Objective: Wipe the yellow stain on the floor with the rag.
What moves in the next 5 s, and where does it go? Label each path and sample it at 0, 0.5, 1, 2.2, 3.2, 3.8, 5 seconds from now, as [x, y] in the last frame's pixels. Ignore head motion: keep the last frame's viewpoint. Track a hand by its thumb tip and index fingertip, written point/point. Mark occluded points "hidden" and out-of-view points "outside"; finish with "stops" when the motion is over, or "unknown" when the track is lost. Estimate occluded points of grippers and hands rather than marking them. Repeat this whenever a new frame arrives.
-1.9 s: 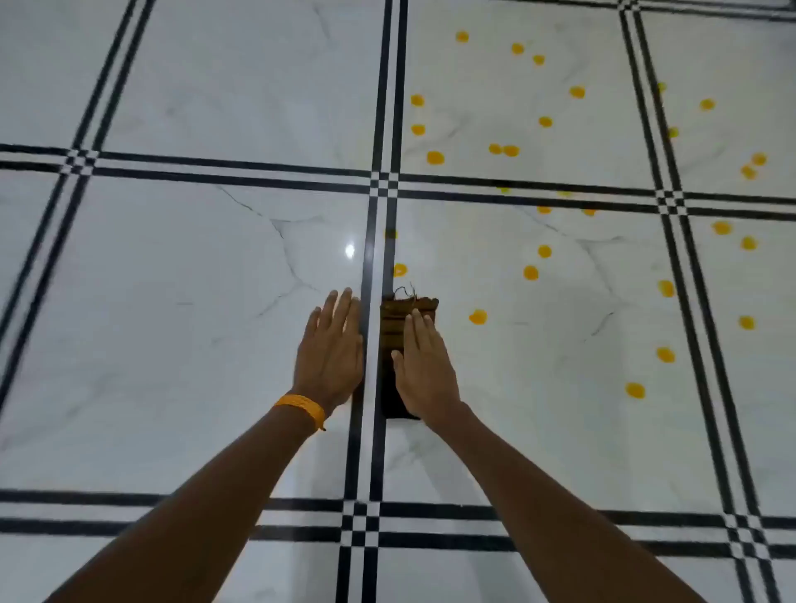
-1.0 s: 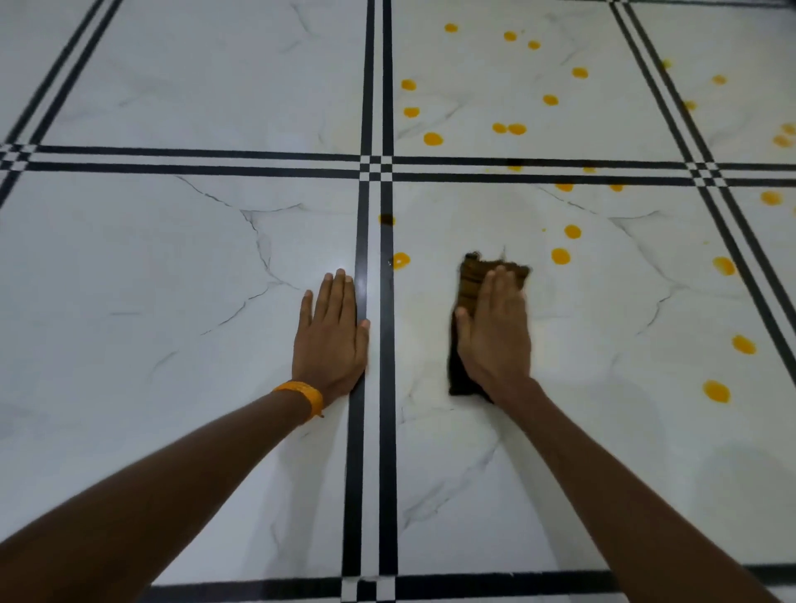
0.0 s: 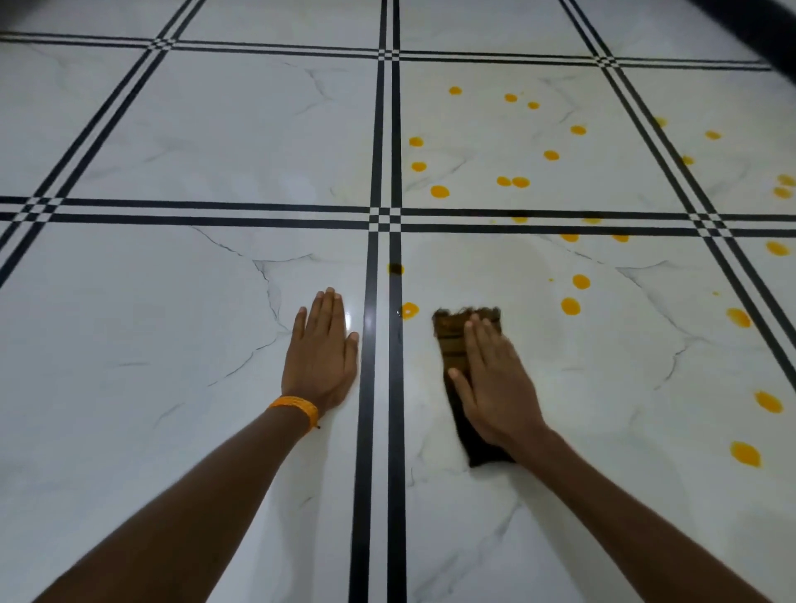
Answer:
brown and black plaid rag: [476, 385] [452, 368] [484, 375] outside [726, 428] [751, 464] [732, 430]
left hand: [350, 331]/[334, 295] [345, 333]/[332, 297] [339, 336]/[326, 302] [539, 375]/[523, 332] [645, 389]/[643, 347] stops
right hand: [457, 369]/[473, 325] [437, 352]/[454, 312] [468, 356]/[494, 321] [794, 446]/outside [716, 401]/[744, 384] [750, 425]/[791, 401] [720, 400]/[733, 373]

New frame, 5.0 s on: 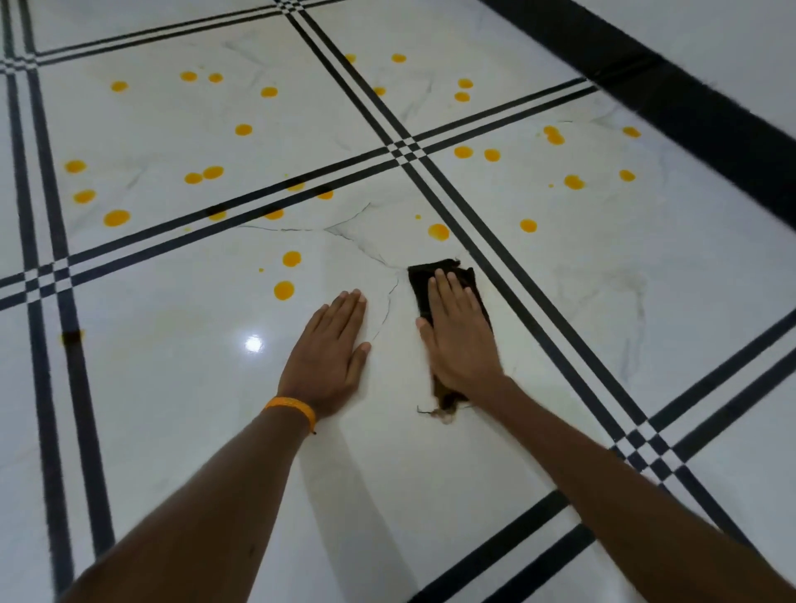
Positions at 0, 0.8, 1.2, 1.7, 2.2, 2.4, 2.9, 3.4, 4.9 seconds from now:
brown and black plaid rag: [449, 336] [486, 360] [547, 336] [545, 270] [461, 233] [458, 266] [549, 288] [525, 288] [482, 328]
left hand: [362, 342]/[358, 299] [362, 341]/[357, 301] [418, 273]/[386, 239] [425, 269]/[392, 233] [423, 270]/[389, 233] [423, 272]/[389, 234] [424, 269]/[390, 231] [405, 298]/[366, 258] [380, 298]/[356, 266]
right hand: [426, 317]/[440, 283] [453, 354]/[464, 306] [513, 321]/[527, 279] [516, 256]/[529, 225] [428, 210]/[449, 189] [434, 266]/[430, 231] [517, 280]/[521, 244] [496, 267]/[508, 240] [476, 297]/[480, 278]

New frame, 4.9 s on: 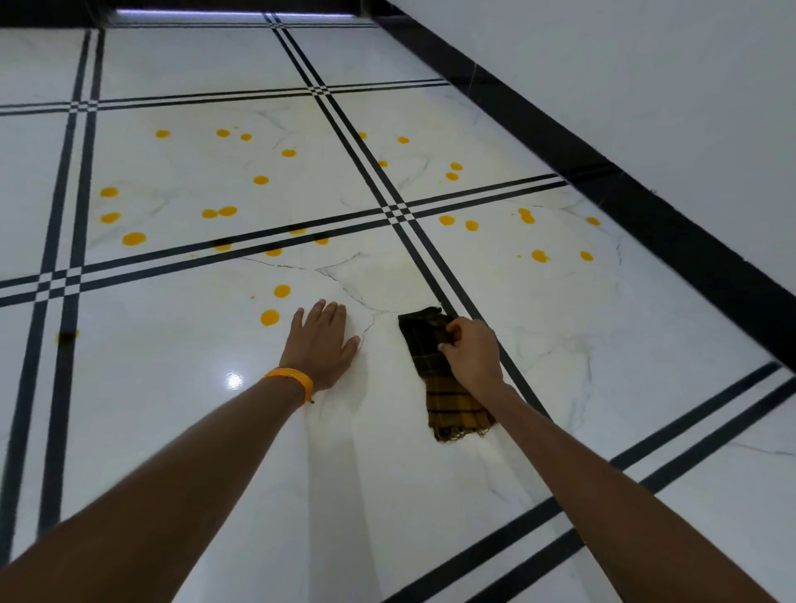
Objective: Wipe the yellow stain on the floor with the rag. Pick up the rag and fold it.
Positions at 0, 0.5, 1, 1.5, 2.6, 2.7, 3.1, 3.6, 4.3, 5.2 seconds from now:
brown and black plaid rag: [445, 375] [448, 377] [439, 342] [410, 286] [413, 296] [429, 301] [419, 262] [397, 312] [406, 302] [426, 254]
left hand: [354, 335]/[339, 305] [378, 337]/[374, 313] [436, 291]/[436, 275] [414, 232]/[389, 234] [352, 251]/[358, 283] [369, 251]/[374, 294] [386, 245]/[401, 249] [380, 244]/[379, 238] [359, 231]/[384, 215] [343, 173]/[361, 209]
right hand: [443, 346]/[448, 330] [425, 326]/[427, 321] [443, 266]/[442, 268] [443, 299]/[452, 295] [427, 218]/[422, 171] [424, 217]/[419, 167] [468, 212]/[451, 150] [437, 307]/[447, 290] [463, 256]/[458, 208] [504, 209]/[499, 198]

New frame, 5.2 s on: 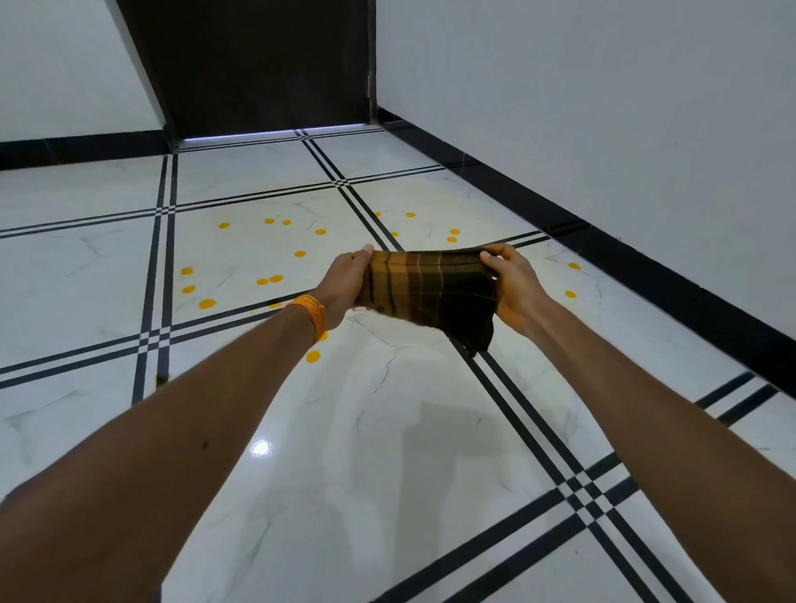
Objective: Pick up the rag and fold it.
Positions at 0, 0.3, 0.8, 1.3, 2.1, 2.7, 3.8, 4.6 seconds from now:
brown and black plaid rag: [429, 292] [425, 309] [428, 310] [424, 313] [422, 307] [421, 320] [217, 30] hidden
left hand: [371, 243]/[383, 266] [390, 251]/[402, 270] [397, 274]/[404, 256] [388, 320]/[396, 295] [390, 318]/[391, 308] [432, 296]/[430, 281] outside unknown
right hand: [480, 258]/[476, 251] [473, 265]/[463, 284] [460, 278]/[476, 266] [467, 312]/[459, 282] [441, 264]/[440, 260] [470, 249]/[465, 266] [215, 4]/[237, 10] unknown

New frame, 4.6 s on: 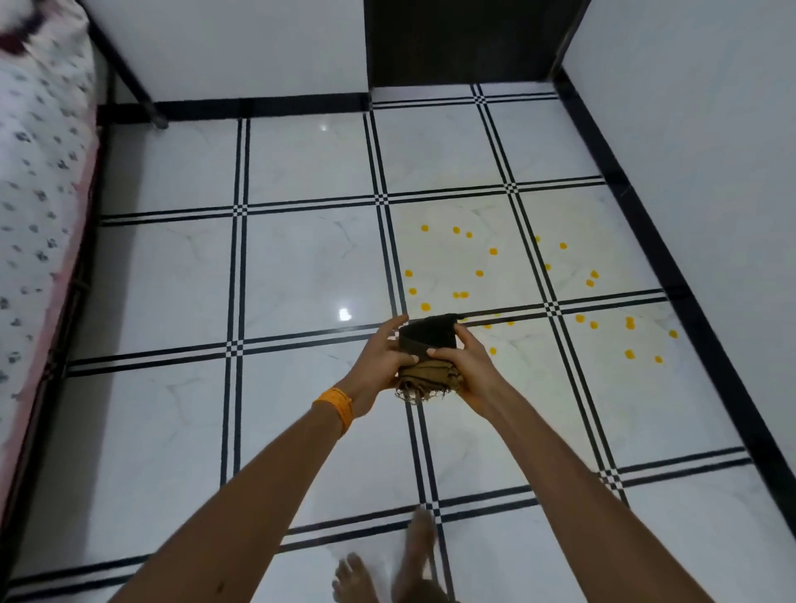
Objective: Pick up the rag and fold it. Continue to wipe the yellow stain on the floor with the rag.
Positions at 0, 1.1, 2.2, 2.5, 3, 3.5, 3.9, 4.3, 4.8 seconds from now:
brown and black plaid rag: [428, 356] [435, 340] [420, 331] [426, 326] [415, 330] [418, 323] [412, 313] [408, 299] [413, 299]
left hand: [414, 359]/[410, 319] [422, 343]/[425, 334] [390, 301]/[389, 285] [389, 300]/[389, 285] [387, 302]/[389, 287] [384, 284]/[383, 268] stops
right hand: [426, 354]/[435, 323] [440, 348]/[444, 341] [405, 322]/[420, 314] [415, 312]/[433, 307] [400, 322]/[414, 311] [405, 312]/[419, 299] [398, 307]/[412, 293] [391, 293]/[404, 279] [399, 292]/[412, 279]

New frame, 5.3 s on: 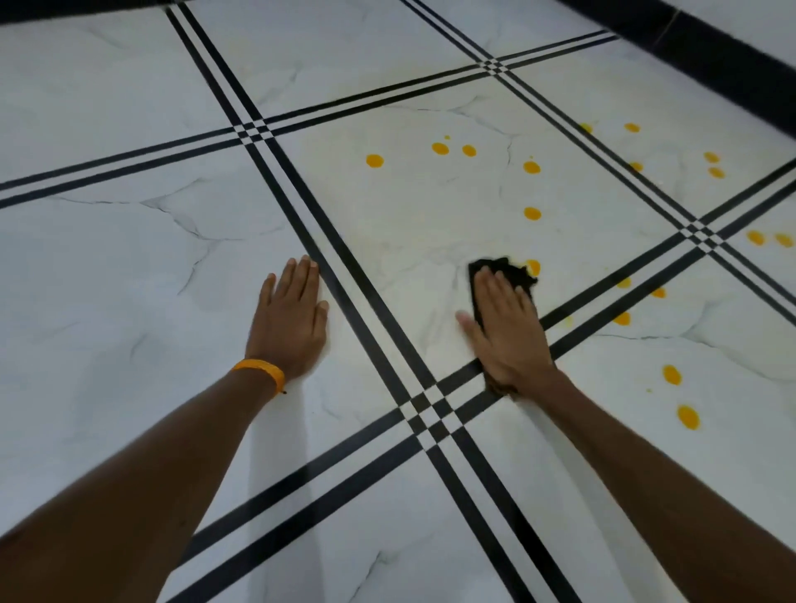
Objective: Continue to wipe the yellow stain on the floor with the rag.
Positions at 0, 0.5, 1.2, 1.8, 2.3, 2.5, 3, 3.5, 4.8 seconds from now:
brown and black plaid rag: [504, 326] [569, 343] [619, 304] [526, 267] [526, 310] [637, 336] [710, 362] [662, 314] [644, 341]
left hand: [319, 302]/[309, 265] [445, 322]/[425, 280] [464, 300]/[444, 256] [458, 299]/[440, 257] [457, 298]/[438, 258] [457, 298]/[435, 260] [526, 341]/[511, 294] [529, 344]/[517, 296] [480, 287]/[454, 249]
right hand: [462, 310]/[483, 272] [526, 315]/[559, 289] [581, 279]/[606, 260] [486, 246]/[513, 224] [484, 304]/[495, 267] [597, 308]/[616, 283] [677, 324]/[706, 311] [624, 281]/[656, 266] [607, 305]/[634, 289]

